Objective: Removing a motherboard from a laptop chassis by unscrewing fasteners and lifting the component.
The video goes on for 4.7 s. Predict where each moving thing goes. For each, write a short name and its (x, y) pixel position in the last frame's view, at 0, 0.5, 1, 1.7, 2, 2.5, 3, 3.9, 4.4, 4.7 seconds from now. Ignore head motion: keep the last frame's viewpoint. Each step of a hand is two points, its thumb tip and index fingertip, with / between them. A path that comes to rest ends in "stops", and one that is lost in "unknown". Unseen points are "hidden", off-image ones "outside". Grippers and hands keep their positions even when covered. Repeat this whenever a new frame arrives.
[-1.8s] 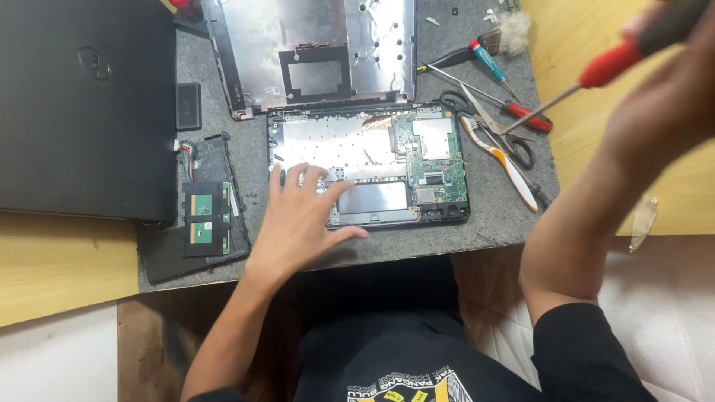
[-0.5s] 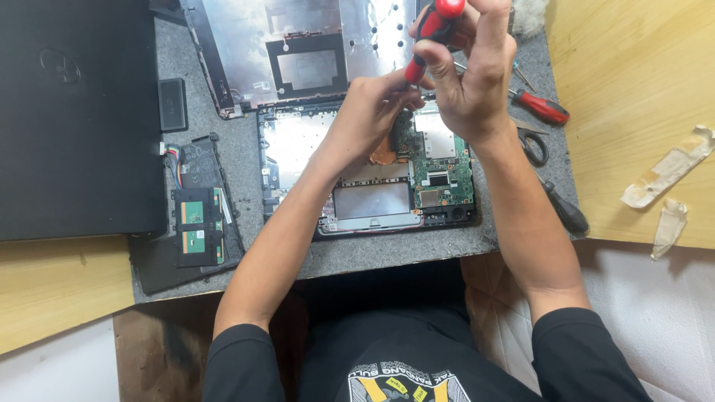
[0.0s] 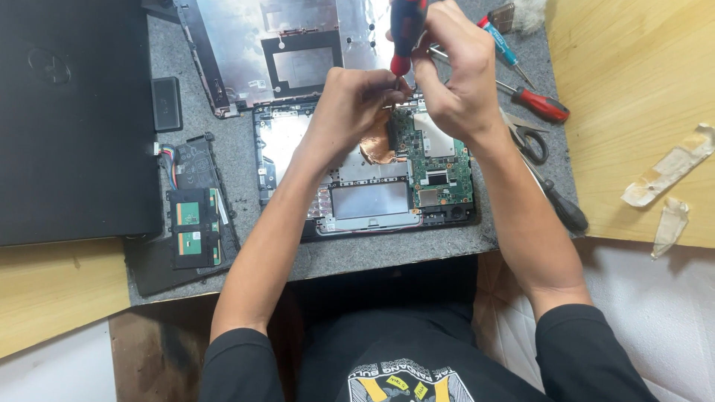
large red and black screwdriver: (404, 36) (424, 36) (411, 30) (437, 35) (485, 9) (492, 11) (469, 72) (501, 36) (475, 54) (466, 53)
left hand: (402, 99)/(409, 94) (401, 100)/(414, 98) (397, 107)/(414, 81) (390, 93)/(407, 81) (394, 113)/(393, 100) (395, 100)/(384, 102) (381, 81)/(380, 85) (230, 173)/(232, 173) (364, 124)/(366, 93) (435, 118)/(438, 115)
right hand: (420, 54)/(396, 30) (390, 68)/(399, 15) (393, 75)/(393, 21) (414, 61)/(415, 30) (462, 22)/(474, 4) (479, 16)/(481, 15) (459, 107)/(461, 69) outside/(498, 14) (463, 22)/(469, 46) (428, 68)/(440, 76)

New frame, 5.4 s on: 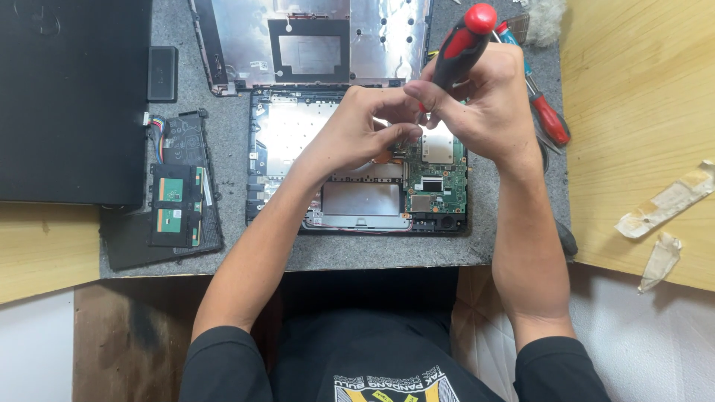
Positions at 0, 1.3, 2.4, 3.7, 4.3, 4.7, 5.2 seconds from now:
large red and black screwdriver: (448, 69) (447, 81) (447, 79) (436, 85) (463, 67) (487, 51) (503, 42)
left hand: (424, 133)/(425, 127) (420, 137)/(425, 137) (413, 140)/(430, 133) (422, 145)/(424, 138) (396, 146)/(396, 139) (395, 144)/(388, 148) (391, 134)/(390, 139)
right hand: (403, 81)/(417, 95) (418, 113)/(417, 74) (422, 104)/(424, 90) (441, 110)/(421, 90) (414, 90)/(432, 82) (439, 59)/(460, 60) (459, 38)/(480, 41)

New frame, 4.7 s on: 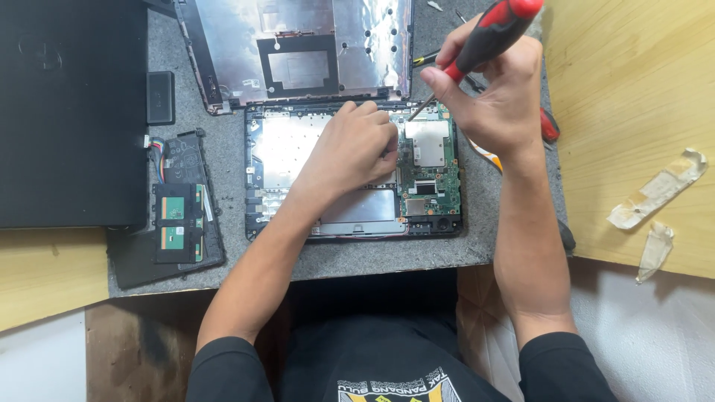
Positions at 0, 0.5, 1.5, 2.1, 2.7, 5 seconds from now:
large red and black screwdriver: (469, 56) (485, 46) (483, 49) (438, 80) (429, 82) hidden
left hand: (389, 150)/(383, 154) (385, 140)/(385, 144) (396, 145)/(385, 151) (378, 148)/(389, 143) (382, 150)/(391, 150) (229, 159)/(219, 156)
right hand: (423, 66)/(443, 65) (443, 44)/(463, 46) (444, 44)/(461, 52) (394, 100)/(417, 97) (383, 109)/(406, 98) unknown

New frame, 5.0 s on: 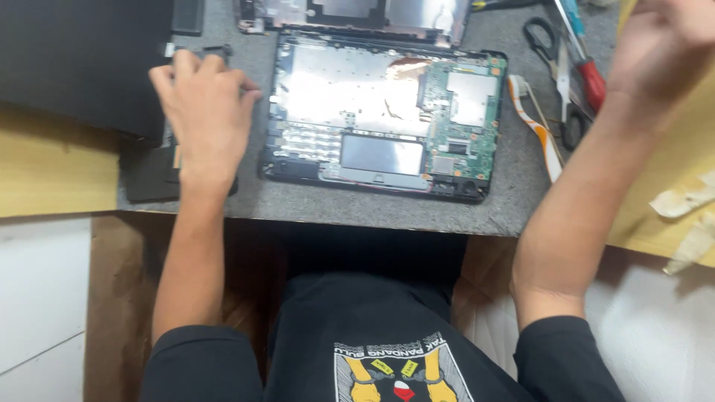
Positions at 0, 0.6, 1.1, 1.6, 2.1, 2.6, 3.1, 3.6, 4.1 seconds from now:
large red and black screwdriver: hidden hidden outside outside outside outside outside outside (555, 8)
left hand: (260, 91)/(250, 85) (340, 107)/(348, 83) (507, 201)/(525, 199) (530, 59)/(528, 64) (526, 51)/(531, 57) (527, 50)/(530, 56) (523, 52)/(517, 61) (535, 53)/(525, 45) (528, 62)/(523, 55)

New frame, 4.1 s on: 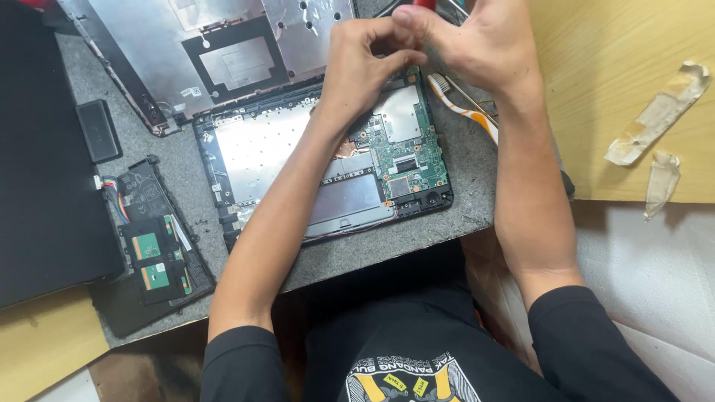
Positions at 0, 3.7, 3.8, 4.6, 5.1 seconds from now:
large red and black screwdriver: (425, 4) hidden (403, 51) (401, 96) (392, 131)
left hand: (426, 59)/(417, 56) (392, 86)/(385, 57) (400, 126)/(390, 94) (408, 158)/(403, 159) (392, 173)/(396, 179)

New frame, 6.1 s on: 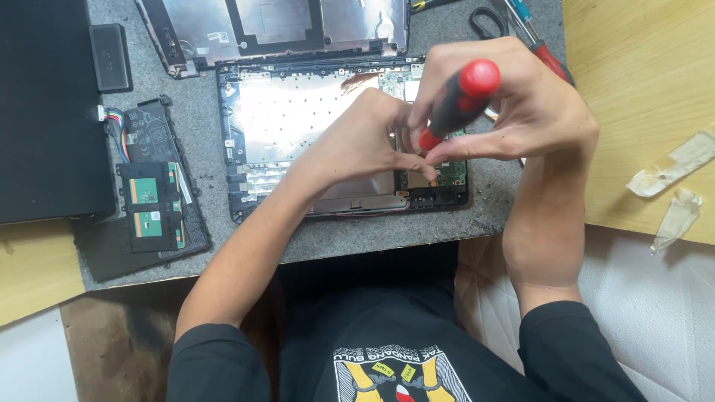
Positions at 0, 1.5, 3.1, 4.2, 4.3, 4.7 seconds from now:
large red and black screwdriver: (451, 109) (471, 110) hidden (556, 56) (534, 73) (527, 114)
left hand: (436, 180)/(416, 157) (443, 177)/(424, 157) (404, 174)/(405, 164) (484, 156)/(494, 99) (484, 160)/(499, 143) (476, 186)/(473, 182)
right hand: (425, 164)/(427, 132) (446, 163)/(425, 139) unknown

